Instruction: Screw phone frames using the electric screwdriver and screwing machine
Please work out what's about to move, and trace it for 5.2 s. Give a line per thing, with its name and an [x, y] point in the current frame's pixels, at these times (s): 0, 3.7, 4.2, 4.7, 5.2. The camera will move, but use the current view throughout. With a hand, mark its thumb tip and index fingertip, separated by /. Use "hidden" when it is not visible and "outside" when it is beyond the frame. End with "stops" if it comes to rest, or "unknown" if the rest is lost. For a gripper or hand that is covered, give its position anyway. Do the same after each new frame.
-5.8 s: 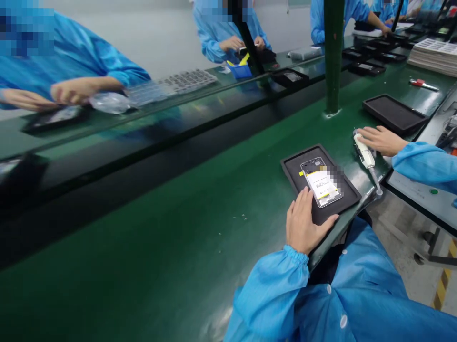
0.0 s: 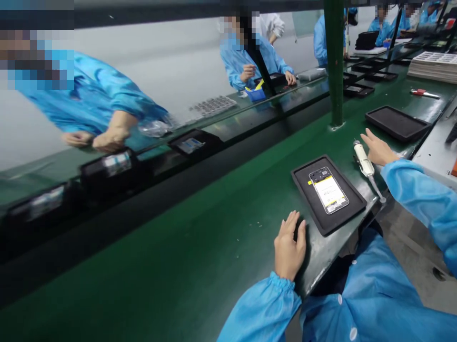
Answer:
black foam tray: hidden [396, 126] [403, 118] [398, 118] [397, 117]
right hand: [365, 155]/[356, 141] [395, 145]/[391, 135] [398, 130]/[394, 126] [390, 130]/[391, 129] [399, 133]/[396, 133]

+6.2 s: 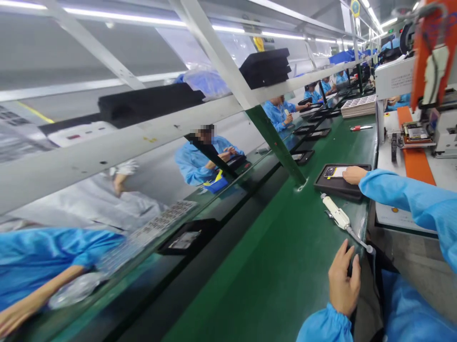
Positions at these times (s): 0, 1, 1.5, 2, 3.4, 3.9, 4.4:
phone frame with white battery: [338, 172] hidden hidden [331, 273] outside outside outside
phone frame with white battery: hidden outside outside [432, 157] [341, 171] stops
right hand: [347, 180]/[350, 177] outside unknown

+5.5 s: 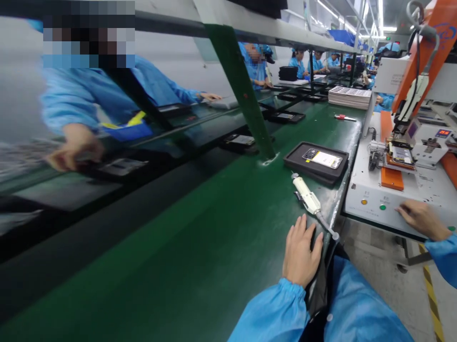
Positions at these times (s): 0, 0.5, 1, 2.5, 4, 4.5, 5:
black foam tray: [317, 160] [317, 160] [318, 161] [197, 297] hidden hidden hidden
phone frame with white battery: [321, 158] [321, 158] [321, 156] [219, 286] hidden hidden hidden
left hand: [319, 235]/[317, 223] [327, 238]/[322, 225] [322, 237]/[318, 223] [208, 339]/[204, 312] unknown

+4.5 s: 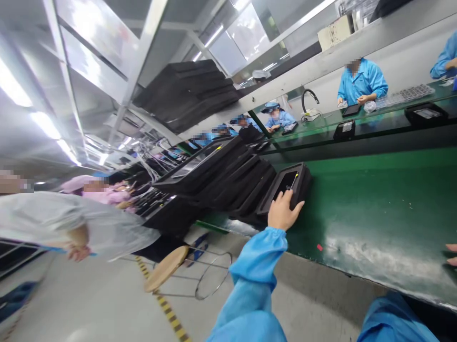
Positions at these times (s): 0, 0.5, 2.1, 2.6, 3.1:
left hand: [290, 199]/[285, 189] [380, 169]/[370, 151] outside outside outside

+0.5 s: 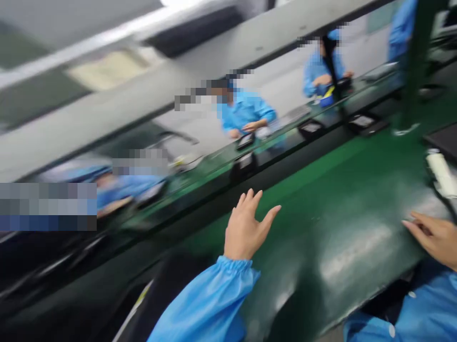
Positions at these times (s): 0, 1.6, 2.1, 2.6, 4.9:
phone frame with white battery: hidden [373, 198] [368, 194] [367, 185] outside
phone frame with white battery: hidden hidden outside hidden [372, 192]
left hand: [280, 205]/[264, 191] [380, 222]/[379, 201] [372, 217]/[386, 197] [367, 197]/[371, 182] [375, 200]/[370, 193]

